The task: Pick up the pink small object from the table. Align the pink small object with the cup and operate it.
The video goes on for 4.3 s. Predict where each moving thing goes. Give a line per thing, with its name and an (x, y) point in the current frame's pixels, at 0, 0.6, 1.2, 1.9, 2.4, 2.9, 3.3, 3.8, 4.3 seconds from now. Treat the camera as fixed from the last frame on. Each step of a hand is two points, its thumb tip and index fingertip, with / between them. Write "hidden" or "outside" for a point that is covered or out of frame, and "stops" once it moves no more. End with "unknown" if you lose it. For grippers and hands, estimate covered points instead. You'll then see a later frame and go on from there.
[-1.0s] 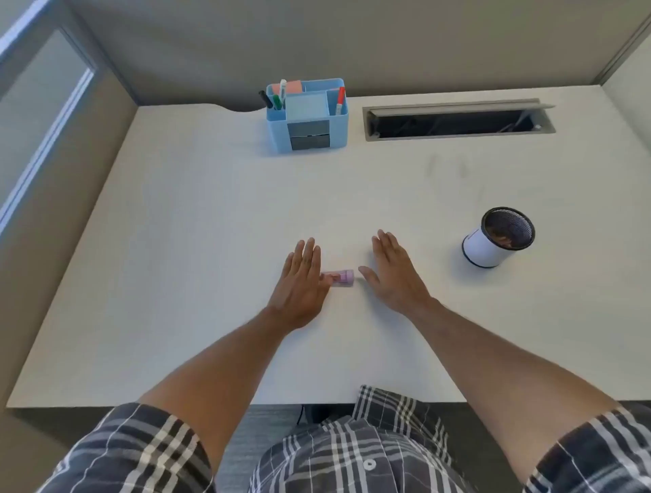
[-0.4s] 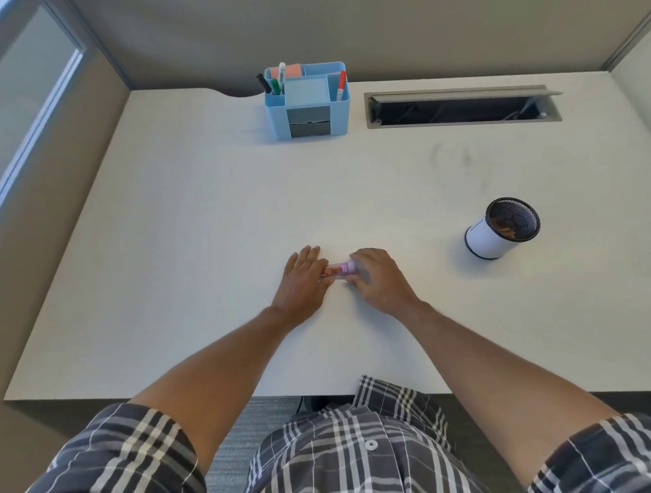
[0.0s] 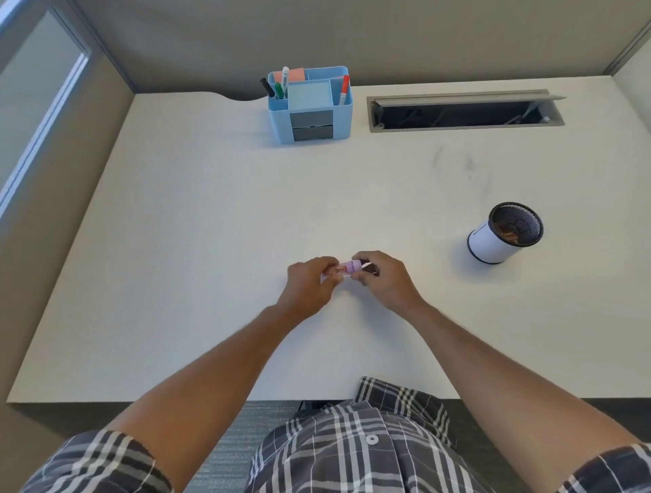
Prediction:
small translucent pink tube: (340, 268) (352, 265) (357, 260) (403, 226) (483, 198) (518, 206) (519, 205) (504, 202) (507, 201)
small pink cap: (356, 265) (359, 264) (365, 256) (423, 225) (524, 201) (559, 208) (555, 211) (545, 208) (536, 205)
left hand: (337, 274)/(336, 268) (362, 264)/(358, 278) (354, 260)/(360, 267) (397, 236)/(396, 224) (466, 205)/(470, 190) (502, 201)/(511, 186) (513, 206)/(528, 170) (483, 203)/(488, 190) (485, 205)/(486, 192)
right hand: (355, 277)/(353, 265) (357, 270)/(352, 263) (365, 256)/(359, 254) (423, 235)/(418, 221) (521, 214)/(521, 197) (551, 217)/(557, 205) (549, 217)/(551, 208) (542, 218)/(547, 203) (528, 215)/(531, 199)

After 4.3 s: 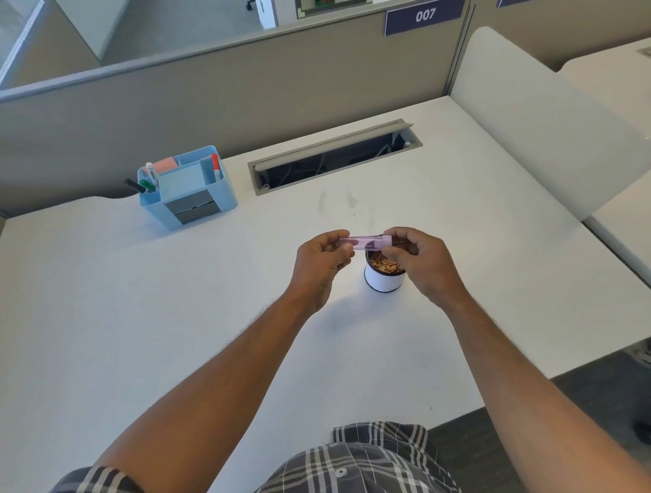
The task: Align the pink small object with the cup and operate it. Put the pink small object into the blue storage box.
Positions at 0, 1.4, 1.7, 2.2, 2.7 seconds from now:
small translucent pink tube: (363, 243) (330, 253) (290, 273) (202, 261) (172, 190)
small pink cap: (387, 241) (350, 250) (307, 269) (215, 256) (185, 186)
left hand: (348, 250)/(348, 238) (318, 260)/(318, 247) (282, 283)/(283, 269) (192, 269)/(192, 256) (160, 196)/(165, 196)
right hand: (386, 250)/(383, 236) (352, 260)/(349, 243) (310, 278)/(304, 264) (235, 302)/(248, 274) (233, 312)/(245, 290)

